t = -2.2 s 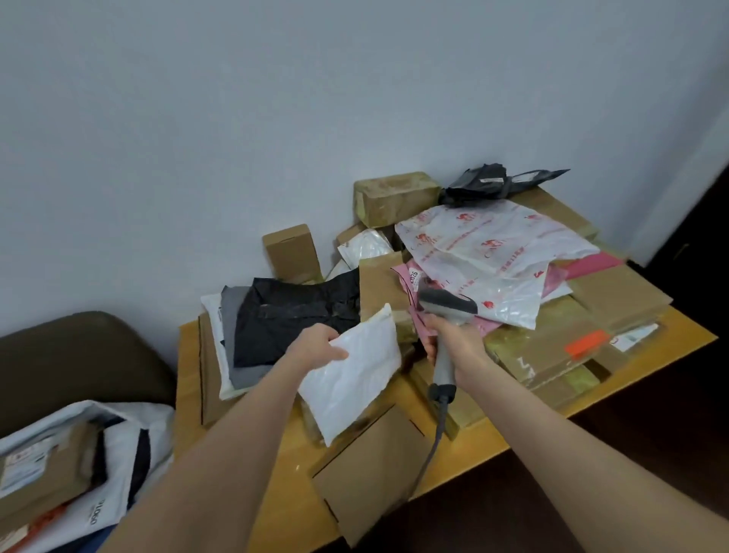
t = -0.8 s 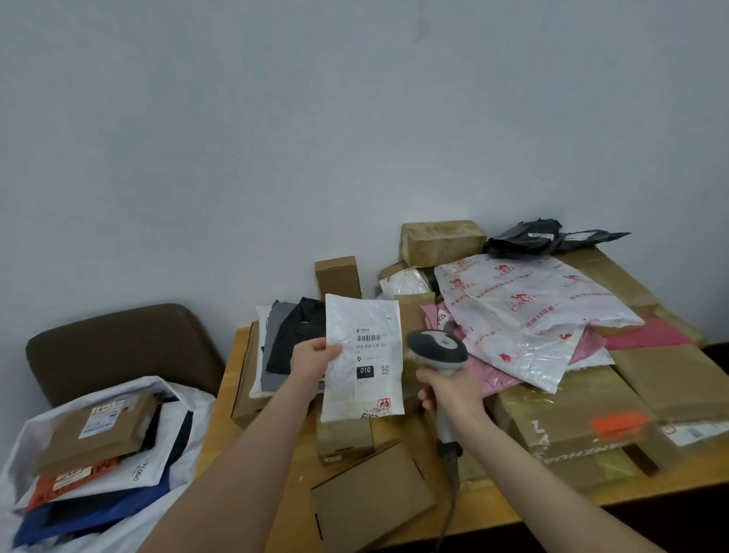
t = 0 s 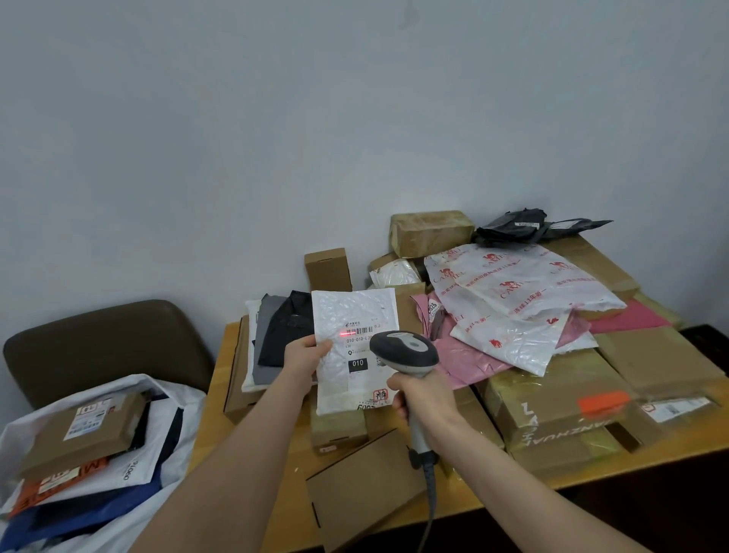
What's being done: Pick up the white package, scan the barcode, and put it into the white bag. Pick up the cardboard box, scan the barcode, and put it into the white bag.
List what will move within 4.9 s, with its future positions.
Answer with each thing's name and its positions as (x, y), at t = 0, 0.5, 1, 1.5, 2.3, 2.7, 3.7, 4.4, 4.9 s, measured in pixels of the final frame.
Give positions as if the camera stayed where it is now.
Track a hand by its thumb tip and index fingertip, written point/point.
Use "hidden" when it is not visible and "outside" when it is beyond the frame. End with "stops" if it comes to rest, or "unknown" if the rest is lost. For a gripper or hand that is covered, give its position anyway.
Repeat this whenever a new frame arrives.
white padded mailer: (355, 349) (346, 356) (258, 400) (101, 440) (152, 426) (136, 418) stops
flat cardboard box labelled 12V4A-5525: (364, 487) (364, 487) (364, 487) (364, 487) (364, 487) (364, 487) (364, 487) (349, 465) (334, 363)
handheld barcode scanner: (407, 363) (402, 370) (295, 387) (129, 395) (162, 396) (151, 394) (378, 426) (403, 410) (416, 348)
left hand: (331, 344)/(330, 339) (321, 353)/(321, 348) (226, 405)/(226, 400) (51, 436)/(58, 433) (117, 415)/(117, 410) (113, 406)/(114, 391) (311, 452)/(302, 443) (298, 443)/(296, 454) (273, 361)/(275, 345)
right hand: (392, 389)/(395, 393) (387, 400)/(389, 401) (274, 414)/(276, 415) (110, 416)/(106, 419) (148, 413)/(143, 414) (134, 410)/(129, 412) (364, 449)/(364, 451) (382, 419)/(392, 424) (379, 350)/(404, 357)

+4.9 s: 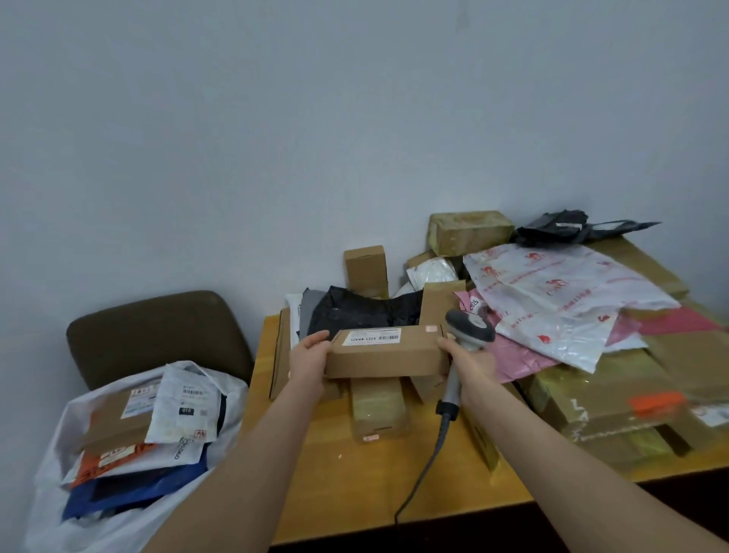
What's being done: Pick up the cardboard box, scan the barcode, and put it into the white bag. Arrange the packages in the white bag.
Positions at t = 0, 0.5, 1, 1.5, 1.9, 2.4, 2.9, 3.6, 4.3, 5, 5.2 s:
flat cardboard box labelled 12V4A-5525: (385, 351) (387, 332) (369, 333) (368, 333) (348, 342) (218, 367) (108, 428) (109, 450) (107, 447) (112, 451) (112, 450)
handheld barcode scanner: (468, 337) (473, 326) (411, 363) (401, 363) (382, 355) (236, 353) (124, 380) (132, 431) (122, 437) (104, 451) (99, 450)
large white woven bag: (134, 462) (134, 462) (134, 462) (134, 462) (134, 462) (134, 462) (134, 462) (134, 462) (160, 450) stops
left hand: (329, 346)/(330, 331) (336, 339)/(329, 345) (324, 348)/(313, 338) (326, 348)/(312, 339) (303, 360)/(289, 355) (171, 388)/(169, 384) (48, 446)/(50, 444) (60, 470)/(70, 470) (81, 515)/(71, 551) (78, 533)/(78, 534) (79, 525)/(73, 551)
right hand: (434, 338)/(454, 347) (440, 338)/(460, 336) (388, 379)/(392, 388) (381, 384)/(383, 394) (362, 372)/(363, 379) (220, 370)/(220, 374) (110, 397)/(108, 400) (109, 451)/(126, 445) (104, 457)/(120, 443) (98, 467)/(109, 450) (91, 467)/(106, 452)

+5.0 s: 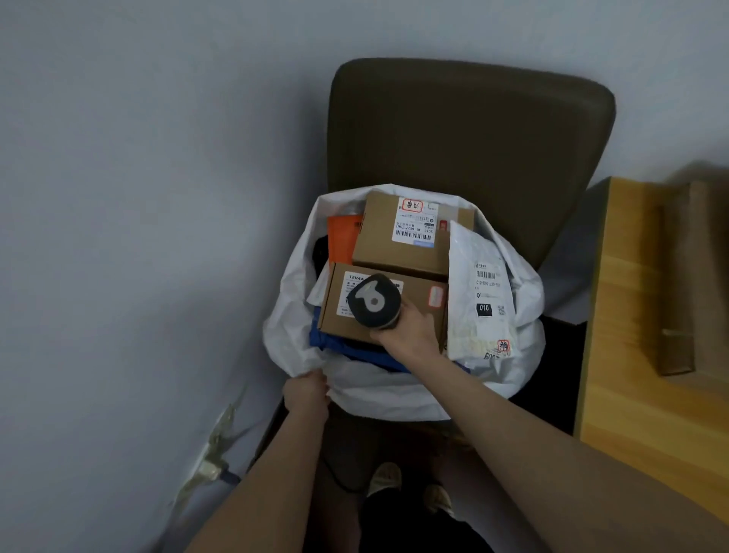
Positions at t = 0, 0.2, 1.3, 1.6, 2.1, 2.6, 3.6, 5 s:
white padded mailer: (481, 295) (481, 295) (481, 295) (489, 309) (469, 271) stops
handheld barcode scanner: (375, 304) (368, 299) (546, 312) (566, 285) (521, 248) (468, 221) (406, 231) (438, 331)
large white woven bag: (402, 306) (403, 305) (413, 303) (400, 295) (410, 302) (402, 302) (396, 305) (402, 278)
left hand: (324, 374)/(325, 376) (324, 365)/(309, 379) (447, 292)/(435, 256) (512, 256)/(516, 235) (446, 216)/(430, 221) (402, 223)/(395, 222) (334, 195)/(322, 203) (277, 269)/(259, 274)
right hand: (371, 327)/(378, 303) (362, 322)/(371, 302) (514, 331)/(522, 338) (528, 297)/(538, 306) (504, 260)/(510, 269) (449, 228)/(459, 238) (396, 246)/(408, 248) (414, 367)/(433, 349)

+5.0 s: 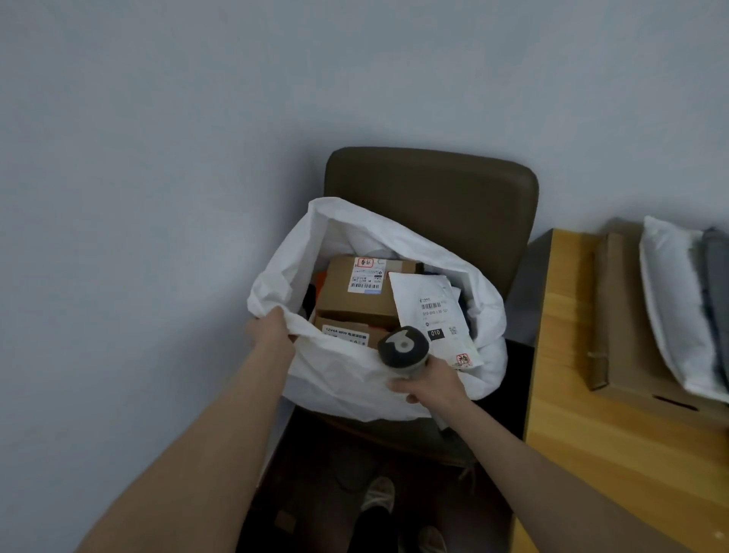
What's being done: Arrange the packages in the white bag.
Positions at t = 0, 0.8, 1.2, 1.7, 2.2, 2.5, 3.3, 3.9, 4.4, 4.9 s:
white padded mailer: (434, 317) (434, 317) (434, 317) (434, 317) (434, 317) (434, 317) (434, 317) (434, 317) (434, 317) (399, 290)
handheld barcode scanner: (404, 353) (490, 312) (524, 340) (514, 332) (544, 300) (534, 274) (438, 242) (454, 288) (441, 292) (451, 281)
large white woven bag: (378, 314) (369, 315) (358, 321) (351, 307) (361, 305) (367, 315) (397, 316) (383, 316) (374, 311) (374, 311)
left hand: (283, 308)/(269, 312) (380, 314)/(371, 315) (488, 287)/(480, 279) (476, 277)/(479, 276) (489, 231)/(488, 238) (469, 241)/(485, 212) (401, 157)/(408, 156) (344, 279)/(317, 239) (362, 277)/(368, 258) (371, 300)/(390, 281)
right hand: (385, 382)/(402, 369) (470, 325)/(482, 329) (497, 348)/(509, 357) (505, 343)/(508, 343) (534, 317)/(537, 316) (518, 288)/(529, 287) (426, 258)/(437, 260) (443, 309)/(455, 309) (426, 308)/(433, 314) (433, 295)/(439, 298)

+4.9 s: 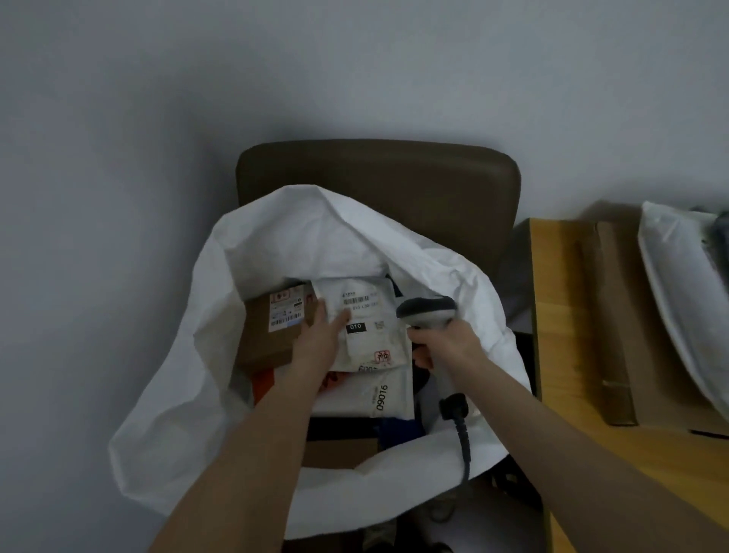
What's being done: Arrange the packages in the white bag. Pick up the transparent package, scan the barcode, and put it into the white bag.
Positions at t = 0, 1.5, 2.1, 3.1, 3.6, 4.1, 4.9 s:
handheld barcode scanner: (428, 316) outside outside hidden hidden outside outside
left hand: (329, 341)/(349, 311) (696, 552)/(691, 463) outside outside unknown
right hand: (408, 338)/(416, 341) outside outside unknown

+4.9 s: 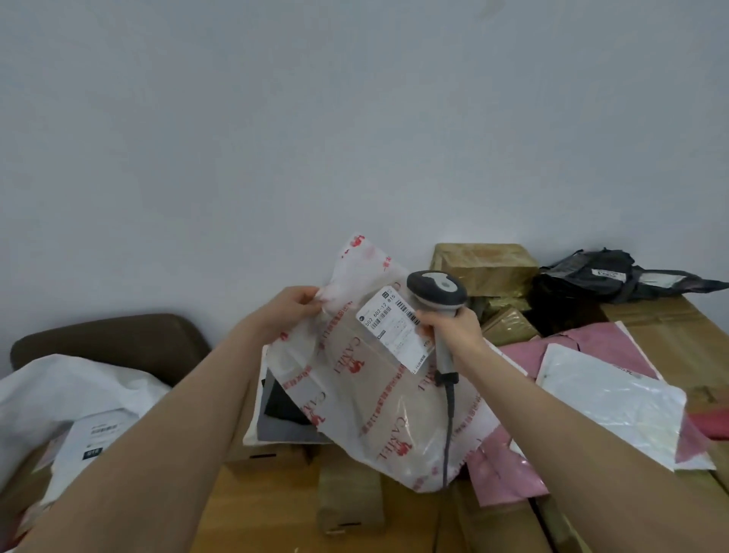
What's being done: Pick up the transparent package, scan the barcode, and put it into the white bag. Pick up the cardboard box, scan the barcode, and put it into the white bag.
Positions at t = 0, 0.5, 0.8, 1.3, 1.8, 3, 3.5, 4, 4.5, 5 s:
translucent package with red CAMEL print: (376, 371) (371, 347) (383, 358) (351, 386) (348, 393) (267, 439) (100, 467) (9, 477) (53, 474) (40, 474)
handheld barcode scanner: (437, 300) (461, 301) (464, 311) (425, 356) (413, 388) (324, 412) (128, 416) (57, 415) (85, 422) (117, 417)
large white woven bag: (74, 439) (74, 439) (74, 439) (74, 439) (74, 439) (74, 439) (74, 439) (74, 439) (74, 439) outside
left hand: (324, 302)/(333, 307) (334, 334)/(300, 329) (333, 356)/(332, 352) (309, 344)/(305, 344) (308, 355)/(300, 354) (195, 415)/(193, 413) (5, 455)/(11, 457) outside (20, 468)/(25, 461) (107, 413)/(115, 393)
right hand: (414, 318)/(425, 313) (432, 317)/(441, 318) (433, 331)/(442, 332) (400, 378)/(402, 389) (392, 412)/(389, 426) (296, 432)/(306, 437) (98, 443)/(108, 445) (32, 436)/(44, 436) (61, 437)/(72, 438) (93, 429)/(98, 438)

